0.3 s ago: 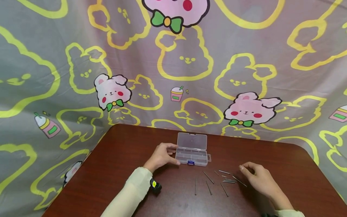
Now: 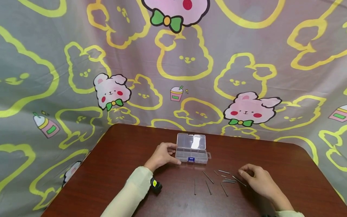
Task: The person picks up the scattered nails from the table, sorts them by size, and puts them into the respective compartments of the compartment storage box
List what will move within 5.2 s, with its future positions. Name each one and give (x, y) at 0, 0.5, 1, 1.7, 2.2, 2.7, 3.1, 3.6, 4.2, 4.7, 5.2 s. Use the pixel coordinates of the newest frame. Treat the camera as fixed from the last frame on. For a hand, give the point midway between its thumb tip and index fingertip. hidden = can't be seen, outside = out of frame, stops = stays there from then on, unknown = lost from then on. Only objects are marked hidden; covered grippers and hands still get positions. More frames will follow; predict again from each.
long metal nail: (239, 180) (239, 180) (239, 180) (238, 180) (239, 181) (240, 181) (237, 176) (234, 173) (226, 167) (220, 164) (214, 161)
right hand: (239, 172) (239, 174) (240, 175) (242, 183) (243, 185) (243, 185) (242, 179) (237, 175) (230, 170) (222, 166) (217, 164)

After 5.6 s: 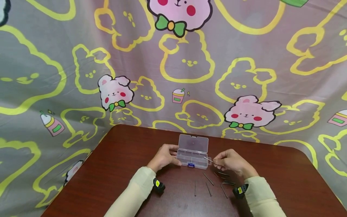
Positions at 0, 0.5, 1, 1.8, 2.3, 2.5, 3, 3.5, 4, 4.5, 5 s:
long metal nail: (210, 160) (203, 158) (196, 155) (192, 153) hidden hidden hidden hidden hidden hidden hidden
right hand: (214, 163) (206, 159) (201, 156) (198, 156) (198, 155) (200, 155) (207, 161) (211, 176) (210, 181) (213, 185) (213, 181)

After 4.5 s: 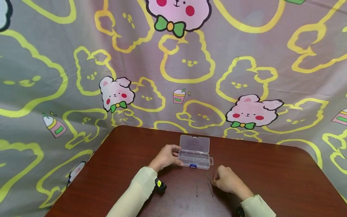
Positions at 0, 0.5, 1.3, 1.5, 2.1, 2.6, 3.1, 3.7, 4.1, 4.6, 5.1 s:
long metal nail: (210, 180) (212, 175) (209, 170) (207, 164) (204, 158) (202, 156) (198, 154) (196, 154) hidden hidden hidden
right hand: (215, 185) (215, 182) (215, 171) (214, 167) (208, 159) (208, 158) (204, 157) (202, 156) (202, 155) (205, 162) (204, 171)

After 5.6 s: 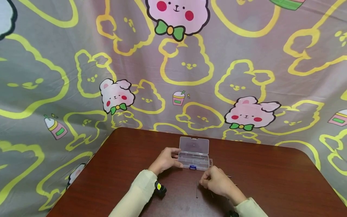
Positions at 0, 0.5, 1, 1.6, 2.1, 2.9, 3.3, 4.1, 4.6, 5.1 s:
long metal nail: (197, 190) (197, 190) (198, 190) (194, 191) (194, 187) (197, 179) (197, 175) (199, 166) (199, 161) (198, 158)
right hand: (201, 185) (198, 195) (198, 200) (202, 200) (199, 191) (203, 179) (204, 175) (204, 167) (205, 163) (204, 161)

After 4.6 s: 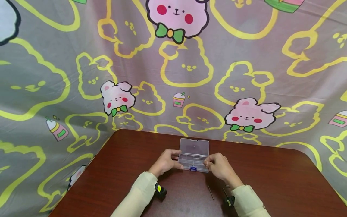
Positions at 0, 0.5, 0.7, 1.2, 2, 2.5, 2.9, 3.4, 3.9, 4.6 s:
right hand: (205, 165) (204, 162) (204, 161) (204, 160) (204, 160) (203, 159) (206, 157) (212, 163) (218, 170) (225, 176)

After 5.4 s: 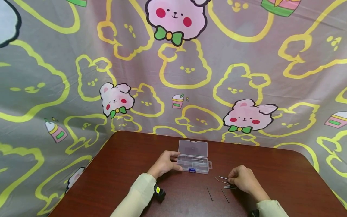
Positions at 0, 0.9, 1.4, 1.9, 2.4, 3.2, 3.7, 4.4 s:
medium metal nail: (224, 178) (225, 172) (221, 169) (217, 166) (213, 163) (208, 162) (206, 163) (203, 163)
right hand: (229, 181) (232, 178) (228, 171) (222, 167) (218, 165) (213, 165) (211, 165) (207, 166)

